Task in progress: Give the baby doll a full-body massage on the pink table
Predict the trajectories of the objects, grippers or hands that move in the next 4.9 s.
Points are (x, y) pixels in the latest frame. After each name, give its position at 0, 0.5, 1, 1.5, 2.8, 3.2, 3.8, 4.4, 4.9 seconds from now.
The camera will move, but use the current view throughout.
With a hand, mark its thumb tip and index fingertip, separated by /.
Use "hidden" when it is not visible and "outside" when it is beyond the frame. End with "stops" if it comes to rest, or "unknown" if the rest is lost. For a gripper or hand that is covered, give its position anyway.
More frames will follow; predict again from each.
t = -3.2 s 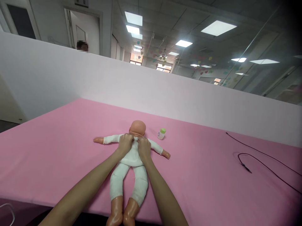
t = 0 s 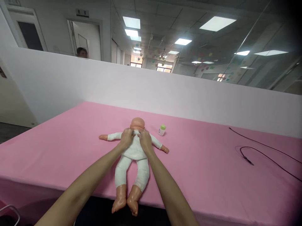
left hand: (133, 133)/(133, 135) (132, 135)/(134, 137) (133, 138)/(134, 141) (134, 141)/(133, 146) (131, 155)/(133, 161) (136, 147)/(132, 150) (132, 134)/(133, 137) (134, 138)/(135, 141) (133, 143)/(133, 146)
right hand: (141, 134)/(138, 131) (140, 136)/(138, 137) (140, 138)/(138, 142) (139, 142)/(137, 146) (139, 156)/(135, 158) (141, 144)/(141, 147) (143, 136)/(140, 138) (141, 139)/(139, 143) (139, 143)/(137, 147)

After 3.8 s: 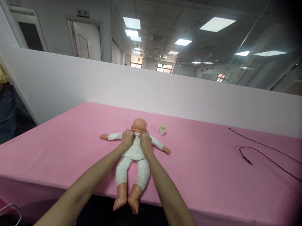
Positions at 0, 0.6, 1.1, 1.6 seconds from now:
left hand: (132, 134)/(133, 137) (135, 138)/(135, 141) (133, 143)/(134, 146) (134, 146)/(135, 149)
right hand: (143, 136)/(140, 138) (141, 139)/(139, 143) (140, 143)/(138, 147) (139, 147)/(137, 150)

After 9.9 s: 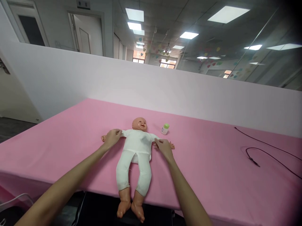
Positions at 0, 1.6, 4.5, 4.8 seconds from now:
right hand: (153, 138)/(153, 143) (145, 125)/(148, 116) (146, 119)/(143, 120) (144, 120)/(143, 119)

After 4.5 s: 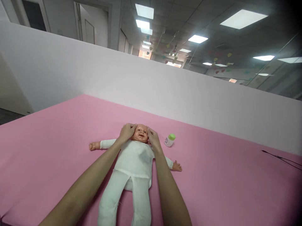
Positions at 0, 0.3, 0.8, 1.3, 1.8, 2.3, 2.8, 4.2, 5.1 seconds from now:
left hand: (138, 124)/(137, 132) (141, 127)/(138, 131) (142, 138)/(139, 131) (137, 135)/(136, 126) (137, 139)/(137, 126) (139, 140)/(137, 126) (120, 140)/(118, 139) (126, 163)/(131, 166) unknown
right hand: (148, 127)/(144, 127) (145, 128)/(143, 126) (141, 137)/(145, 125) (145, 137)/(146, 126) (144, 139)/(146, 126) (141, 141)/(145, 125) (159, 146)/(158, 141) (143, 170)/(138, 168) (145, 170)/(140, 166)

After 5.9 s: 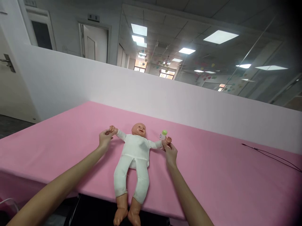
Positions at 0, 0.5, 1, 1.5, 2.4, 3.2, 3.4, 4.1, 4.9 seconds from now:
left hand: (117, 130)/(114, 132) (130, 145)/(130, 145) (117, 131)/(113, 132) (131, 148)/(131, 150) unknown
right hand: (162, 141)/(163, 142) (147, 150)/(145, 148) (162, 142)/(163, 142) (145, 153)/(142, 151) (143, 156)/(139, 154) (155, 143)/(157, 140) (145, 154)/(141, 152) (166, 144)/(167, 148) (160, 143)/(161, 143)

